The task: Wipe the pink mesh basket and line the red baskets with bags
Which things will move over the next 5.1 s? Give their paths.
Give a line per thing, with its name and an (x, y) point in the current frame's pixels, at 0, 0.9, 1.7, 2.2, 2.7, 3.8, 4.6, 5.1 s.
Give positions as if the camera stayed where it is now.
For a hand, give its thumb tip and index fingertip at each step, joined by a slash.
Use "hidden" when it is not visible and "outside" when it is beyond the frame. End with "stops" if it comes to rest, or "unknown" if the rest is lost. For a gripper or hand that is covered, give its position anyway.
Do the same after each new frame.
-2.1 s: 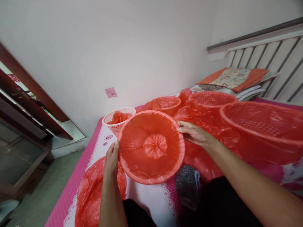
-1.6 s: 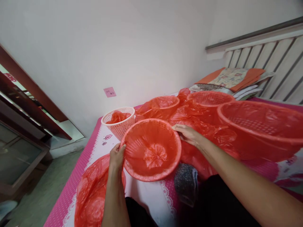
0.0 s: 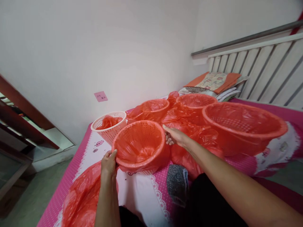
small red basket lined with a red bag: (141, 148) (135, 148) (140, 147) (141, 146) (145, 140) (147, 140) (153, 133) (154, 132)
left hand: (118, 149)/(115, 151) (113, 150)/(111, 150) (119, 151)/(116, 149) (121, 151)/(118, 148) (127, 147)/(124, 143) (131, 144)/(128, 150) (139, 138)/(134, 141) (139, 136)/(137, 140)
right hand: (161, 126)/(164, 135) (155, 133)/(159, 136) (158, 133)/(162, 135) (158, 133)/(163, 134) (162, 131)/(170, 133) (162, 129)/(167, 131) (169, 124)/(174, 126) (170, 123)/(175, 127)

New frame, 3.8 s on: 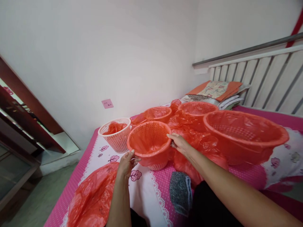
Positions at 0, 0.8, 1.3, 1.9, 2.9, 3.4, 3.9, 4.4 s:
small red basket lined with a red bag: (150, 145) (156, 138) stops
left hand: (135, 149)/(133, 154) (143, 143)/(139, 146) (143, 141)/(141, 145) (127, 150)/(128, 150) outside/(118, 218) outside/(116, 223) outside/(121, 223) (110, 161)/(113, 160)
right hand: (165, 135)/(169, 137) (171, 131)/(176, 133) (173, 130)/(177, 134) (175, 127)/(178, 122) (193, 191)/(191, 191) (178, 187)/(182, 197) (178, 180)/(173, 183) outside/(149, 219)

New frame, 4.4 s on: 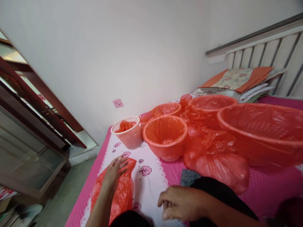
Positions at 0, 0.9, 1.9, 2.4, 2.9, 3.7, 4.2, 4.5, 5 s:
pale pink mesh basket: (128, 133) hidden hidden (154, 190) (159, 187) (161, 197) stops
filled red plastic bag: (125, 126) hidden hidden (156, 187) (160, 188) (160, 194) (161, 190) (163, 190) (157, 188)

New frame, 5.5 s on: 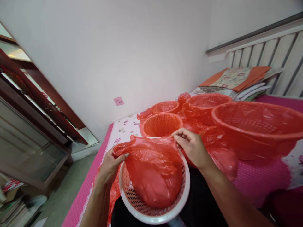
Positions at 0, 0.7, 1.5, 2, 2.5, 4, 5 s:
filled red plastic bag: (152, 170) (151, 163) (152, 162) (151, 163) (151, 163) (153, 171) (153, 173)
left hand: (131, 153)/(129, 145) (123, 147)/(122, 147) (115, 147)/(114, 147) unknown
right hand: (169, 140)/(167, 140) (188, 133)/(185, 128) (195, 130)/(189, 129) (204, 121)/(204, 120) (181, 131)/(179, 124) (173, 134)/(173, 137) (173, 163)/(176, 163)

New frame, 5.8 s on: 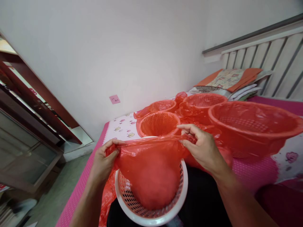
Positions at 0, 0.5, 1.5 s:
filled red plastic bag: (151, 170) (155, 171) (156, 178)
left hand: (125, 149)/(126, 144) (140, 153)/(141, 138) (164, 143)/(163, 150)
right hand: (182, 138)/(177, 130) (182, 134)/(181, 133) (143, 159)/(139, 153)

